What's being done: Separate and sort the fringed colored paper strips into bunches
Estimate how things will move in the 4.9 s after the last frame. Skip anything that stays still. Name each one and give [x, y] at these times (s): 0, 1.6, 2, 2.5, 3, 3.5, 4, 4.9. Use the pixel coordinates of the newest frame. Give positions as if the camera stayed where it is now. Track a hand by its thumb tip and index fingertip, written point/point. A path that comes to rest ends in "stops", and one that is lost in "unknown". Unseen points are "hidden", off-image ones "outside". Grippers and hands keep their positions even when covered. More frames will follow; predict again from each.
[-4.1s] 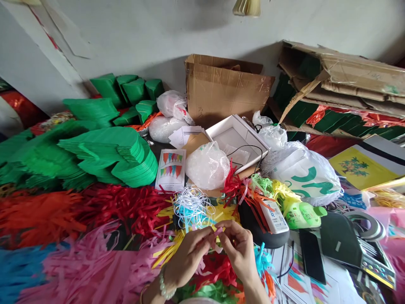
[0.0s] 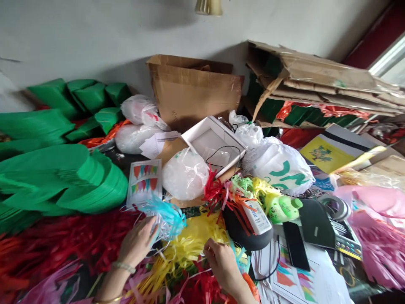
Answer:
yellow fringed paper tassel: hidden outside [198, 270] [197, 252] [200, 262] [199, 260] [200, 265] [198, 282]
tangled bundle of white cord: [152, 224] [162, 223] stops
light blue fringed paper tassel: [166, 215] [158, 237] stops
left hand: [160, 220]/[160, 221] [192, 275]/[200, 254] [197, 261]/[201, 254] [197, 263]/[206, 253] [200, 265]/[204, 262] [197, 268]/[207, 265] [202, 273]/[205, 269] [204, 278]/[206, 272]
right hand: [210, 249]/[207, 254] [206, 259]/[204, 263] [211, 258]/[209, 260] [208, 256]/[206, 254] [208, 258]/[207, 263] [210, 265]/[209, 267] [211, 270]/[207, 270] [207, 275]/[209, 262]

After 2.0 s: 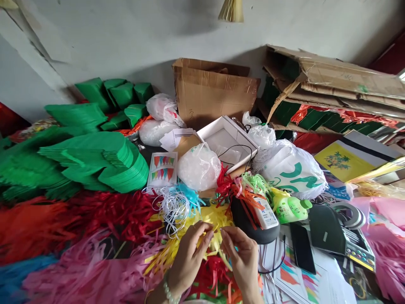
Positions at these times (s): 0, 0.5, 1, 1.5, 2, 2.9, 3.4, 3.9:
yellow fringed paper tassel: [212, 241] [211, 228] [214, 236] [213, 234] [214, 239] [212, 252] stops
left hand: [211, 234]/[214, 231] [210, 237]/[218, 230] [213, 238]/[216, 237] [211, 238]/[220, 237] [214, 244]/[217, 241] [216, 248]/[218, 245] [217, 246]/[216, 235] [216, 248]/[218, 245]
right hand: [223, 233]/[220, 236] [220, 232]/[218, 232] [220, 233]/[219, 237] [221, 239]/[220, 242] [222, 242]/[219, 243] [219, 247]/[221, 237] stops

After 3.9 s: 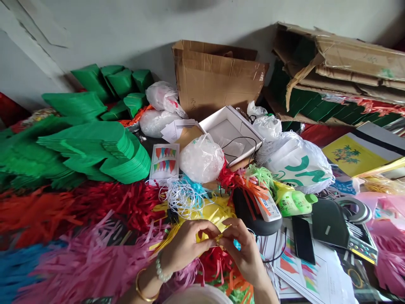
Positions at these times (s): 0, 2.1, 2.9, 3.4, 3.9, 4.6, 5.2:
yellow fringed paper tassel: [215, 241] [229, 242] [229, 253] stops
light green fringed paper tassel: [261, 176] [261, 176] [278, 162] [223, 229] [225, 243] [220, 255] [225, 252]
left hand: [218, 241]/[221, 238] [236, 209]/[236, 212] [267, 158]/[270, 158] [223, 201]/[226, 207] [223, 229]/[227, 222] [225, 230]/[227, 240] [222, 229]/[226, 224]

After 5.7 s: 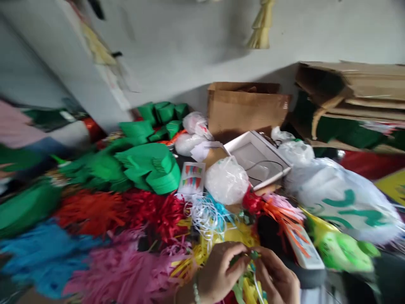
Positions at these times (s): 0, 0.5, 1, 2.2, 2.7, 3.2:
light green fringed paper tassel: [247, 279] [228, 260] [227, 272] [240, 268] [235, 270] [233, 294]
white garland string: [256, 283] [251, 277] [247, 272] hidden hidden outside
left hand: [247, 259]/[252, 255] [248, 261]/[245, 252] [237, 245]/[236, 242] [237, 252]/[240, 251] [237, 263]/[246, 259] [246, 290]/[245, 285]

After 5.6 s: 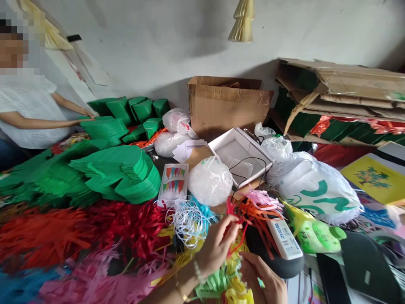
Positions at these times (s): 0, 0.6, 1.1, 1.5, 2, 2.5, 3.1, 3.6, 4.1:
red fringed paper tassel: [235, 221] outside [219, 301] [224, 277] [222, 276] [221, 279] [218, 265] [220, 270] [218, 280]
left hand: [239, 224]/[243, 228] [230, 264]/[231, 268] [229, 267]/[232, 272] [232, 266]/[235, 270] [232, 270]/[238, 265] [231, 261]/[231, 257] [227, 261]/[227, 258] [230, 268]/[232, 266] [227, 268]/[229, 273]

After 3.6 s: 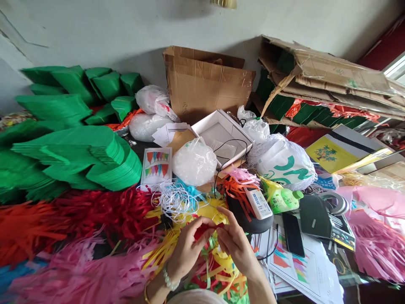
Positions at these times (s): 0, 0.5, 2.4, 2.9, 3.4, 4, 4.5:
red fringed paper tassel: [206, 232] [203, 240] [211, 237] [217, 231] [210, 233] [217, 230] [216, 217]
white garland string: hidden [202, 270] hidden hidden [224, 227] [244, 197] [247, 213]
left hand: [214, 229]/[216, 228] [212, 230]/[213, 234] [226, 256]/[227, 233] [210, 230]/[213, 227] [201, 221]/[207, 222] [212, 213]/[218, 203] [220, 212]/[221, 212]
right hand: [220, 226]/[217, 211] [215, 233]/[211, 229] unknown

